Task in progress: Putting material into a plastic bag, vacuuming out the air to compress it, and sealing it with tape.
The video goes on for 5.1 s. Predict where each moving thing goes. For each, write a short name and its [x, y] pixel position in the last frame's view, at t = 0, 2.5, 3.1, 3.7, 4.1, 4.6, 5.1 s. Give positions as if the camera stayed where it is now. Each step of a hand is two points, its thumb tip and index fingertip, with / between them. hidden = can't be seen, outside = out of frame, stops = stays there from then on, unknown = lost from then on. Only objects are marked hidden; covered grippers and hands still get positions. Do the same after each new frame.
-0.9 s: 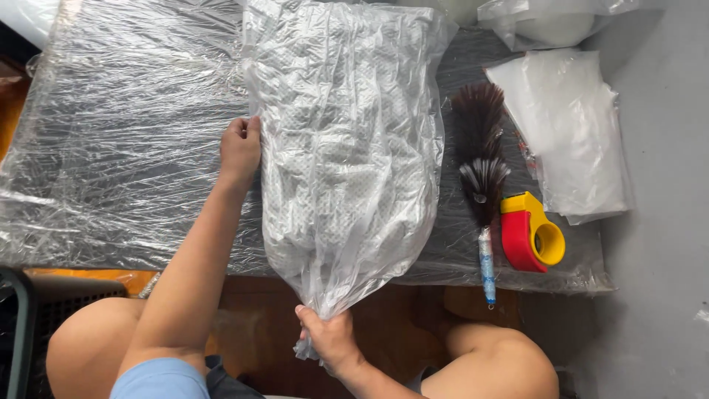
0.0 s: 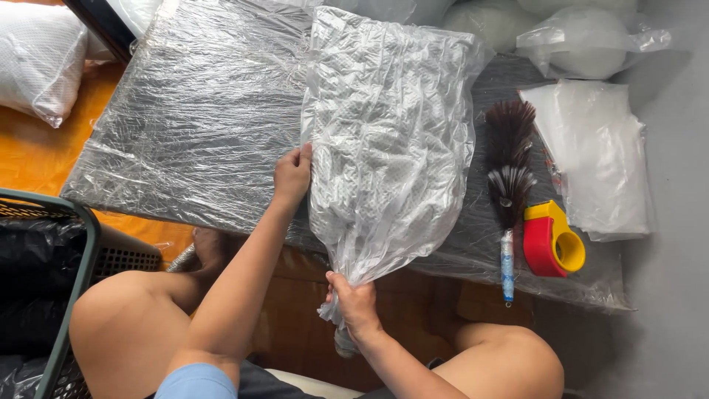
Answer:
gray vacuum nozzle with hose: [345, 338] [330, 329] [324, 333] stops
left hand: [308, 146]/[311, 163] [366, 376]/[387, 374] [377, 221]/[363, 167] [377, 228]/[363, 172] stops
right hand: [331, 276]/[329, 277] [328, 272]/[328, 268] [323, 274]/[323, 271] [317, 275]/[323, 258] [320, 273]/[321, 268] stops

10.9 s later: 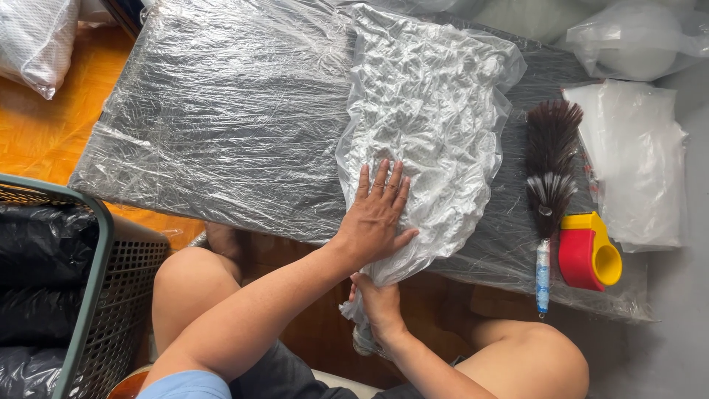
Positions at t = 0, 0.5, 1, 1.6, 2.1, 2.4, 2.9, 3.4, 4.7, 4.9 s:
clear plastic bag with white pillow: [424, 142] [427, 138] [431, 135] [419, 130] [422, 135] [424, 130] [452, 148] [438, 144] [432, 140] [426, 139]
gray vacuum nozzle with hose: [364, 337] [367, 335] [375, 339] [362, 338] [355, 339] [364, 340] [382, 341] [375, 345] [368, 338] [373, 339]
left hand: [418, 230]/[406, 176] [423, 231]/[409, 172] [495, 233]/[487, 185] [483, 183]/[483, 181] [511, 181]/[501, 180] [486, 171]/[488, 147] [481, 192]/[462, 150] [435, 205]/[411, 149] [429, 208]/[408, 153] [426, 209]/[405, 155]
right hand: [358, 276]/[357, 272] [356, 274]/[355, 272] [359, 265]/[361, 264] [411, 274]/[411, 275] [438, 295]/[437, 298] [377, 266]/[377, 270] [362, 266]/[362, 272] [361, 273]/[362, 276] [356, 281]/[356, 279] [353, 279]/[347, 276]

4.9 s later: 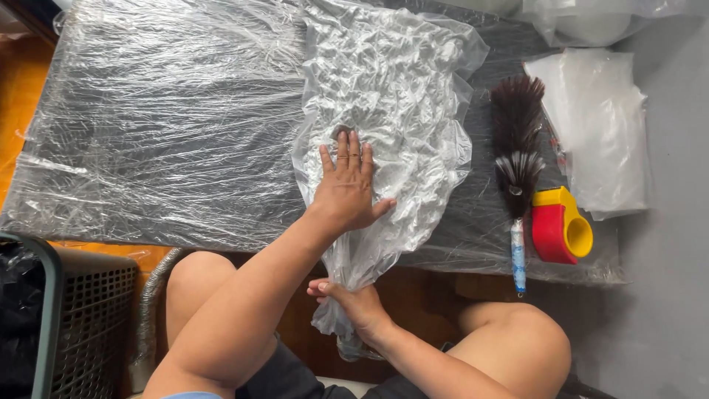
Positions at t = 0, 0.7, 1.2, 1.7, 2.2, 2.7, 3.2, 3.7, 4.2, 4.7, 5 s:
clear plastic bag with white pillow: [383, 127] [391, 122] [392, 127] [388, 138] [384, 139] [384, 144] [378, 147] [380, 126] [384, 129] [389, 139] [388, 145]
gray vacuum nozzle with hose: [350, 341] [357, 342] [357, 341] hidden hidden hidden hidden hidden [366, 337] [362, 348] [351, 354]
left hand: [392, 200]/[365, 146] [398, 177]/[367, 128] [397, 117]/[362, 108] [427, 58]/[395, 28] [423, 55]/[403, 28] unknown
right hand: [323, 284]/[319, 279] [331, 284]/[332, 283] [328, 285]/[328, 286] [322, 295]/[323, 294] [325, 299]/[325, 297] [326, 299]/[325, 294] [325, 302]/[327, 299] [330, 290]/[328, 286] [330, 287]/[330, 287] [328, 286]/[326, 294] [329, 287]/[333, 297]

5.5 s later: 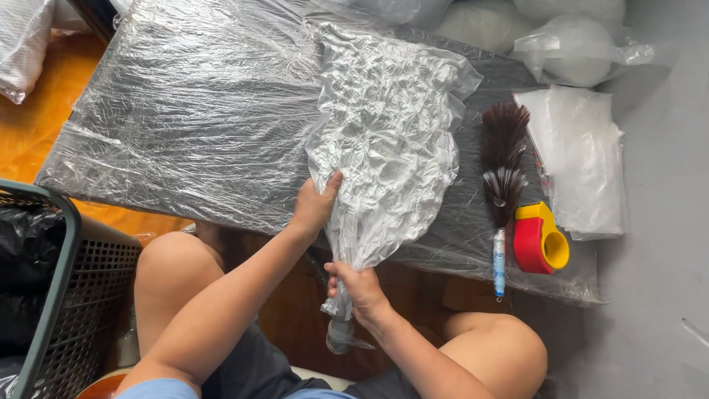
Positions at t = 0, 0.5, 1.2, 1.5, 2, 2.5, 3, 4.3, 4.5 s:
clear plastic bag with white pillow: [388, 139] [387, 135] [391, 133] [389, 132] [391, 133] [392, 132] [393, 131] [425, 145] [421, 144]
gray vacuum nozzle with hose: [340, 324] [339, 318] [338, 317] [338, 317] [340, 318] [339, 317] [340, 316] [352, 312] [352, 297]
left hand: [345, 172]/[334, 186] [329, 158]/[332, 176] [334, 160]/[335, 177] [335, 160]/[337, 177] [334, 161]/[336, 179] [335, 161]/[336, 178] [335, 160]/[336, 177] [346, 288]/[323, 259] [374, 297]/[322, 262]
right hand: [327, 264]/[335, 271] [330, 260]/[338, 270] [329, 258]/[336, 264] [328, 258]/[336, 262] [329, 258]/[336, 261] [328, 257]/[336, 260] [328, 257]/[334, 255] [349, 231]/[350, 239] [353, 225]/[351, 232]

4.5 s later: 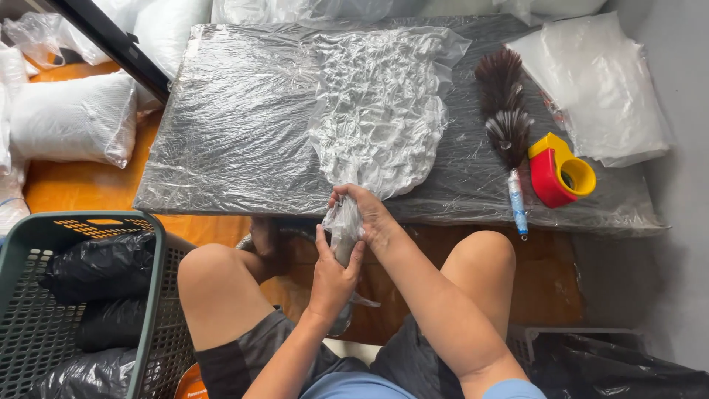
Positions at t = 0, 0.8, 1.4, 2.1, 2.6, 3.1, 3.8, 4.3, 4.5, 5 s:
clear plastic bag with white pillow: [380, 109] [379, 104] [378, 107] [383, 103] [381, 108] [371, 105] [372, 113] [361, 154] [354, 160] [364, 147]
gray vacuum nozzle with hose: [343, 249] [337, 252] [333, 262] [305, 283] [308, 273] [387, 249] [387, 272] stops
left hand: [362, 246]/[319, 227] [362, 262]/[314, 231] [355, 280]/[314, 247] [330, 303]/[316, 288] [312, 258]/[318, 269] [391, 225]/[380, 231] [372, 231]/[375, 232] [175, 353]/[167, 363] outside outside
right hand: [338, 190]/[338, 197] [341, 168]/[338, 178] [340, 174]/[339, 178] [353, 163]/[355, 170] [348, 192]/[356, 204] [349, 196]/[354, 207] [351, 204]/[364, 215] [366, 197]/[367, 202] [367, 191]/[366, 197] [369, 188]/[371, 192]

